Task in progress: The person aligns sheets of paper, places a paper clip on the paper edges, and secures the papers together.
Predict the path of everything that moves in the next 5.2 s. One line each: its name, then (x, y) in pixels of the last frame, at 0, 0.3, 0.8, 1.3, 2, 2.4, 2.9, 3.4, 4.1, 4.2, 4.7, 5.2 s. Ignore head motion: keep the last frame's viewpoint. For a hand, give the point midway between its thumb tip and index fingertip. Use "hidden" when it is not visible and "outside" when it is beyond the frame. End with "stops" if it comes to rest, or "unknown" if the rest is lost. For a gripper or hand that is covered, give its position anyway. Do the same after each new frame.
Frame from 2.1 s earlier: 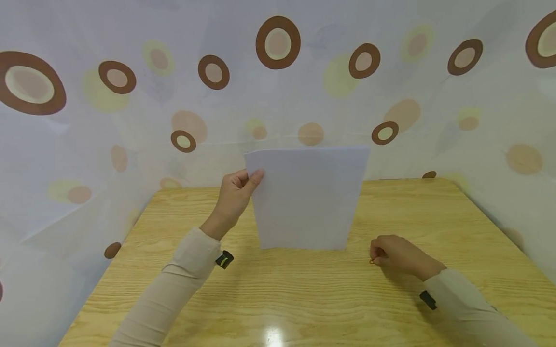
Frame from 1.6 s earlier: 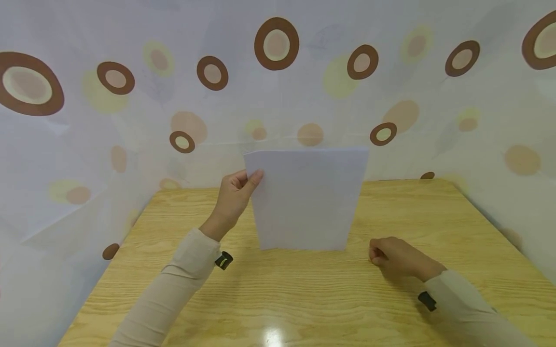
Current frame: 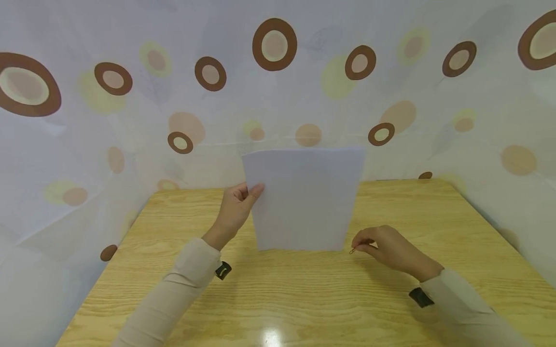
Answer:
red paper clip: (352, 251) (343, 239) (327, 207) (331, 184) (335, 184) (334, 179) (336, 176) (345, 166) (342, 151) (338, 151) (293, 148) (271, 141)
left hand: (272, 186) (272, 188) (272, 188) (272, 189) (273, 180) (270, 159) (265, 164) (266, 168) (268, 170) stops
right hand: (357, 247) (350, 237) (338, 209) (343, 184) (342, 185) (341, 181) (345, 178) (354, 170) (352, 153) (349, 150) (305, 145) (280, 138)

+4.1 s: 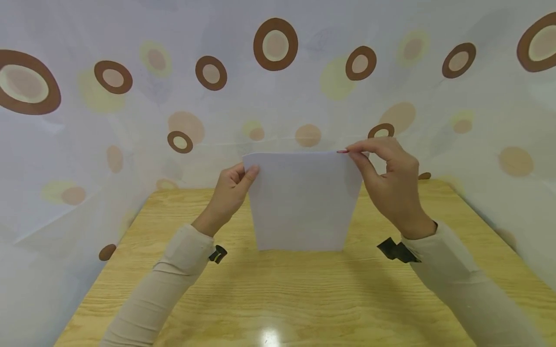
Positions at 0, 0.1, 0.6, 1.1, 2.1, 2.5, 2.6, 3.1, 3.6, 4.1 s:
red paper clip: (342, 151) (338, 151) (294, 148) (272, 141) (259, 151) stops
right hand: (353, 153) (349, 150) (306, 145) (281, 138) (267, 149) (266, 150) (266, 150) (264, 151) (272, 155) (270, 154)

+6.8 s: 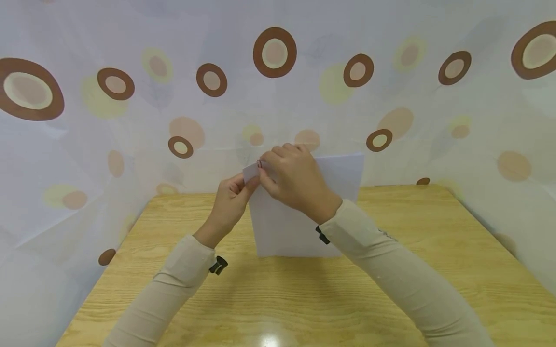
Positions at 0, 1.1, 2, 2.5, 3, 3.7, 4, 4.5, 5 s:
stack of white paper sheets: (301, 210) (302, 211) (304, 210) (303, 211) (301, 210) (300, 211) (300, 210) (301, 209) (298, 231)
red paper clip: (259, 164) (261, 165) (262, 167) (261, 168) (258, 171) (258, 168) (258, 166) (258, 166) (245, 178)
left hand: (269, 177) (270, 180) (271, 180) (271, 182) (270, 182) (271, 179) (271, 190) (273, 223) (274, 240)
right hand: (268, 166) (267, 164) (271, 165) (274, 166) (320, 164) (354, 193) (347, 219) (345, 237) (343, 241)

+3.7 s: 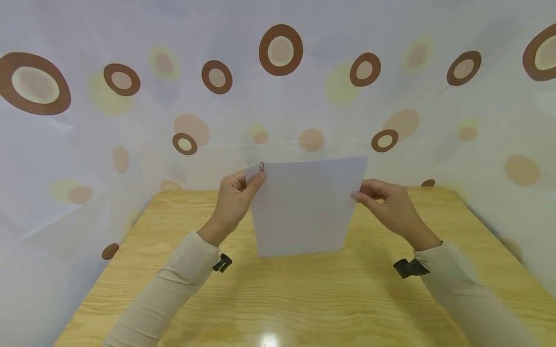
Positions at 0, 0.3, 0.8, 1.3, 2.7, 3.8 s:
stack of white paper sheets: (302, 210) (303, 209) (303, 208) (300, 231) (304, 242) hidden
red paper clip: (261, 167) (262, 165) (261, 164) (248, 176) (272, 201) hidden
left hand: (274, 178) (274, 189) (275, 221) (276, 239) (279, 261) unknown
right hand: (358, 193) (349, 220) (347, 237) (345, 241) (350, 261) unknown

